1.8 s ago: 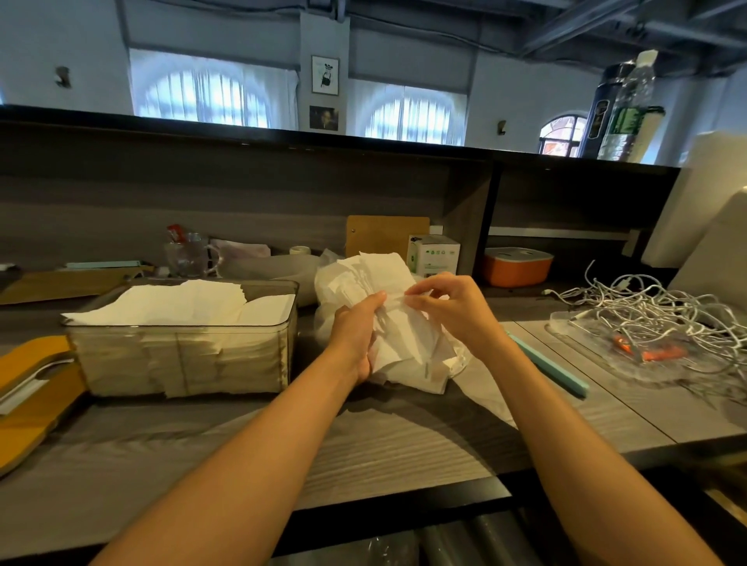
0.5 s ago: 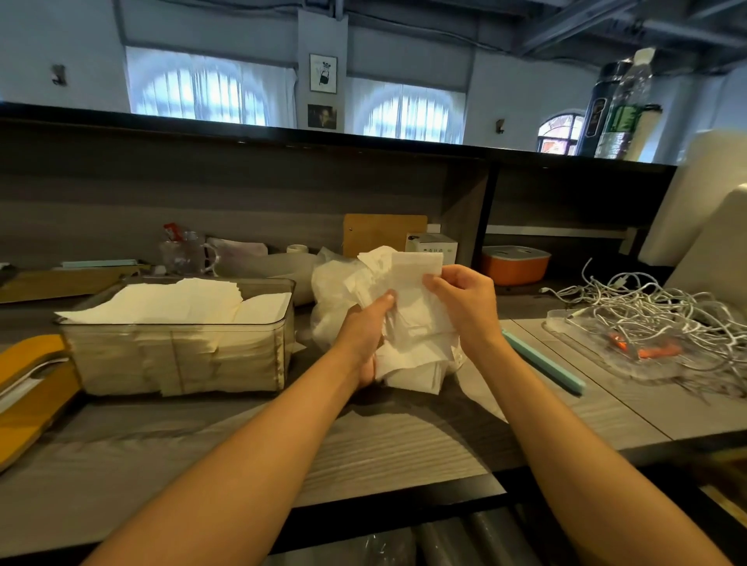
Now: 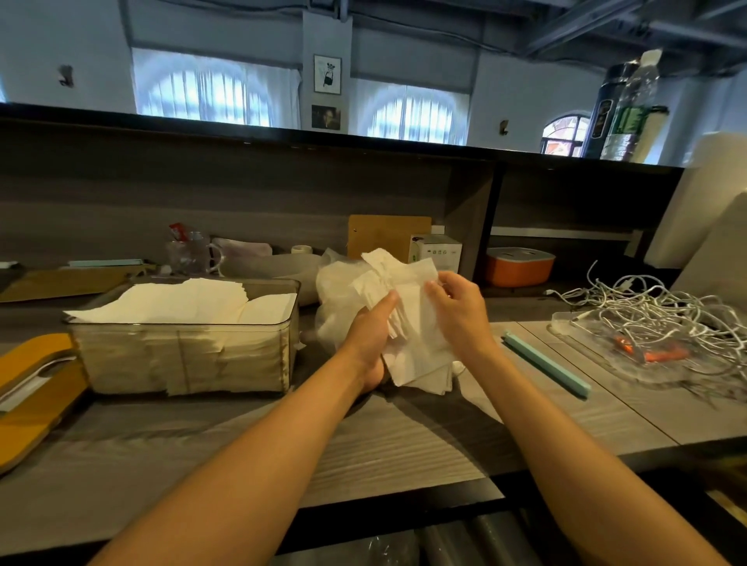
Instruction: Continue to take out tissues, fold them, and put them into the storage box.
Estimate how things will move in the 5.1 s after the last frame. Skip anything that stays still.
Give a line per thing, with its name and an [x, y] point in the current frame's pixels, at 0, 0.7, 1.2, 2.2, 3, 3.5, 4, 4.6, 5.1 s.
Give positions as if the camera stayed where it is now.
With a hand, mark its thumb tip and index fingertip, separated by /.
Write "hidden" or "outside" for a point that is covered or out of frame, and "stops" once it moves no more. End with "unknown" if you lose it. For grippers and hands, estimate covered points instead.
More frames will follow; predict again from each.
left hand: [394, 291]/[409, 295] [387, 290]/[403, 299] [406, 307]/[401, 308] [399, 297]/[410, 296] [371, 287]/[368, 294] [376, 290]/[374, 299] [373, 286]/[377, 298] [374, 290]/[382, 301] [382, 288]/[377, 298]
right hand: [427, 277]/[419, 284] [437, 272]/[432, 273] [415, 285]/[418, 286] [423, 282]/[425, 267] [403, 295]/[400, 287] [401, 296]/[402, 287] [405, 291]/[406, 266] [408, 309]/[408, 300] [412, 289]/[418, 266]

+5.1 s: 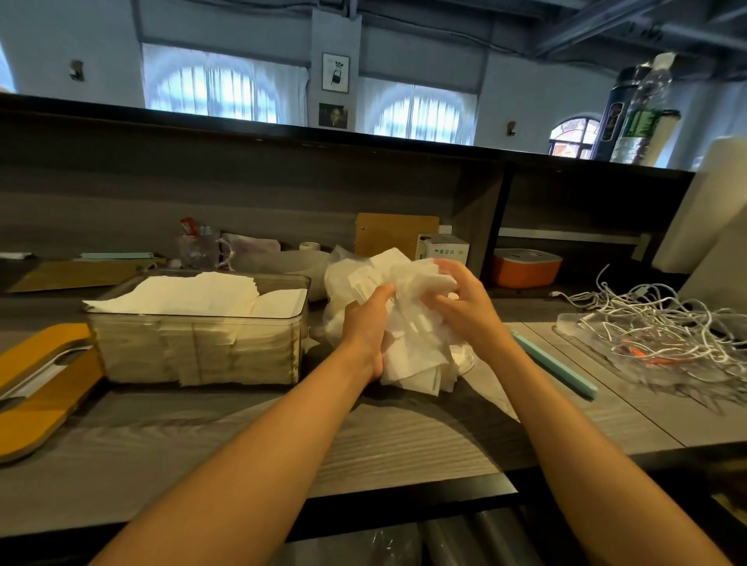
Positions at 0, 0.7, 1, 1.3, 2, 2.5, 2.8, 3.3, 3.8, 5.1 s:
bunch of white tissues: [405, 315] [400, 307] [414, 305] [417, 309] [404, 306] [409, 320] [419, 327] [418, 328] [399, 320] [431, 337]
left hand: [391, 285]/[385, 295] [372, 278]/[376, 286] [376, 287]/[379, 295] [382, 287]/[393, 301] [386, 284]/[382, 297] [386, 287]/[395, 305] [392, 282]/[415, 302] [426, 296]/[416, 303] [399, 299]/[386, 299] [434, 294]/[436, 309]
right hand: [420, 287]/[427, 264] [408, 289]/[408, 280] [449, 272]/[451, 264] [460, 262]/[462, 256] [403, 298]/[418, 291] [463, 263]/[472, 257] [404, 295]/[409, 294] [426, 281]/[422, 271] [488, 279]/[470, 287] [442, 293]/[435, 274]

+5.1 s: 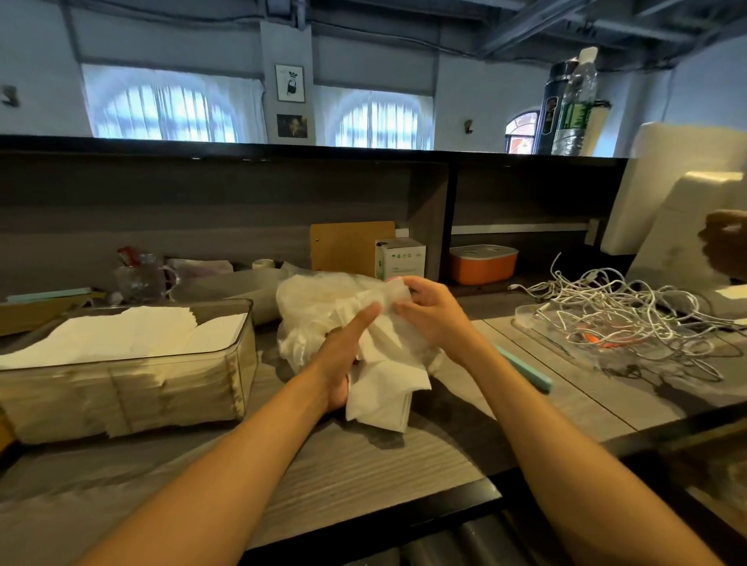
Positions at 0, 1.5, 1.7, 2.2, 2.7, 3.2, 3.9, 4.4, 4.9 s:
bunch of white tissues: [385, 348] [384, 321] [371, 324] [353, 305] [351, 310] [353, 302] [353, 299] [380, 286] [358, 301]
left hand: [381, 304]/[389, 318] [354, 305]/[348, 307] [335, 303]/[326, 311] [328, 307]/[301, 297] [344, 301]/[332, 289] [321, 301]/[307, 294] [334, 298]/[333, 292] [338, 289]/[339, 291] [323, 294]/[334, 295]
right hand: [392, 302]/[384, 282] [422, 280]/[428, 275] [437, 271]/[439, 269] [423, 272]/[412, 261] [364, 314]/[365, 304] [392, 297]/[406, 285] [379, 305]/[387, 286] [414, 274]/[402, 267] [387, 308]/[382, 309]

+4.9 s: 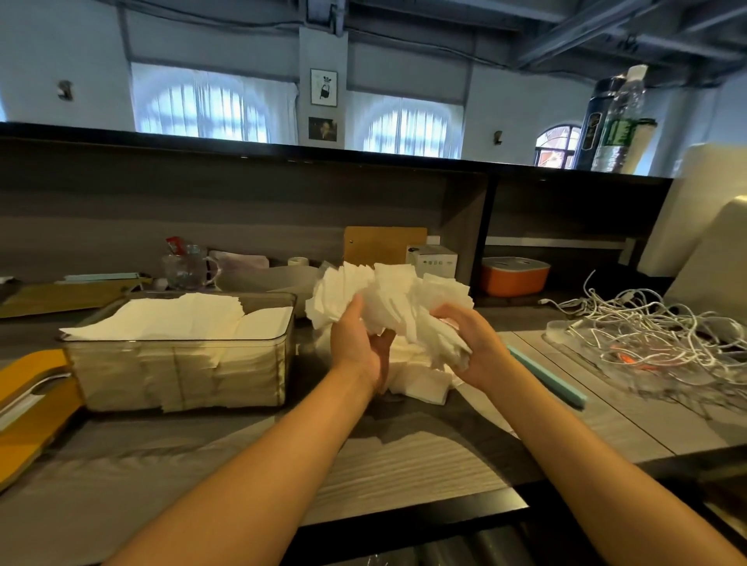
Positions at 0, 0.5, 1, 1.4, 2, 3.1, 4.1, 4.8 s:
bunch of white tissues: [397, 303] [466, 262] [403, 311] [438, 295] [406, 320] [406, 307] [395, 306] [390, 318]
left hand: [364, 294]/[374, 296] [385, 314]/[385, 318] [366, 300]/[379, 302] [383, 312]/[407, 315] [371, 294]/[401, 300] [387, 305]/[379, 300] [375, 302]/[372, 301] [361, 293]/[377, 292]
right hand: [425, 313]/[418, 313] [482, 259]/[470, 255] [434, 307]/[429, 312] [455, 277]/[446, 271] [430, 313]/[421, 319] [454, 298]/[463, 288] [423, 300]/[425, 282] [409, 334]/[416, 317]

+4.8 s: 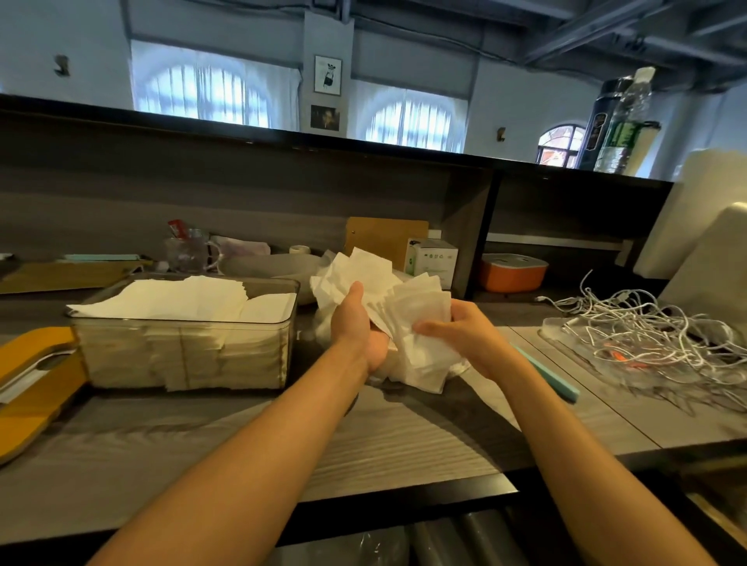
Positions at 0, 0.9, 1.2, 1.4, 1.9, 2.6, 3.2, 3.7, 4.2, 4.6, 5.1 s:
bunch of white tissues: [391, 308] [402, 312] [417, 304] [417, 298] [404, 296] [411, 290] [410, 307] [413, 300] [442, 288] [430, 292] [454, 293]
left hand: [364, 282]/[380, 282] [372, 282]/[405, 288] [406, 306]/[421, 299] [389, 299]/[388, 289] [378, 287]/[389, 287] [393, 281]/[402, 283] [383, 292]/[373, 290] [393, 289]/[409, 290] [385, 276]/[401, 282] [419, 289]/[426, 282] [399, 281]/[421, 287]
right hand: [410, 324]/[417, 308] [401, 319]/[412, 301] [428, 298]/[440, 285] [446, 294]/[452, 286] [423, 294]/[421, 282] [417, 298]/[418, 288] [426, 301]/[435, 292] [417, 297]/[418, 287] [464, 273]/[452, 268] [439, 281]/[421, 277] [464, 277]/[459, 271]

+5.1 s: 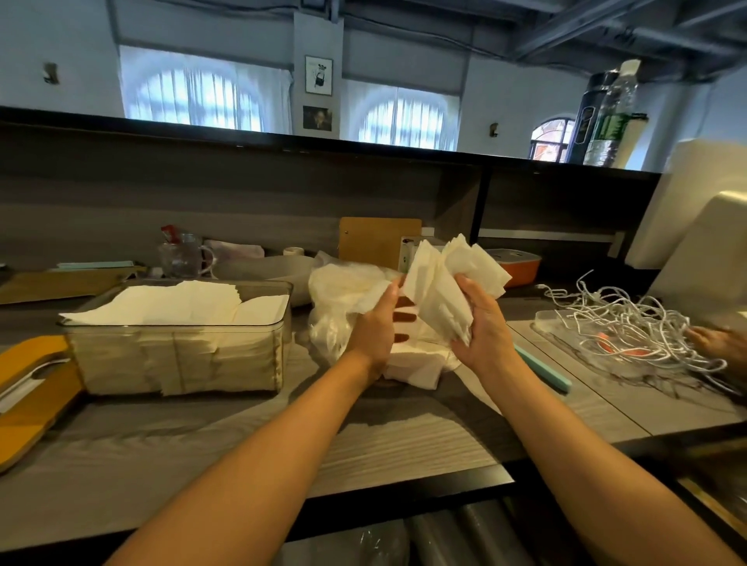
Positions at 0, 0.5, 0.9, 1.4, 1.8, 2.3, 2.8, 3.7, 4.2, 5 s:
bunch of white tissues: [446, 289] [454, 285] [420, 309] [426, 298] [410, 322] [367, 360] [369, 371] [369, 383] [368, 390] [356, 382]
left hand: [391, 280]/[413, 285] [434, 334]/[438, 332] [431, 356]/[428, 317] [381, 277]/[409, 286] [422, 331]/[404, 304] [367, 355]/[347, 321] [366, 342]/[351, 318] [338, 332]/[351, 346] [344, 333]/[357, 328] [379, 376]/[362, 353]
right hand: [455, 274]/[450, 268] [465, 267]/[439, 265] [416, 294]/[399, 303] [422, 284]/[431, 274] [415, 299]/[429, 278] [389, 357]/[394, 332] [398, 316]/[395, 328] [392, 333]/[395, 341] [378, 331]/[380, 326] [407, 314]/[382, 328]

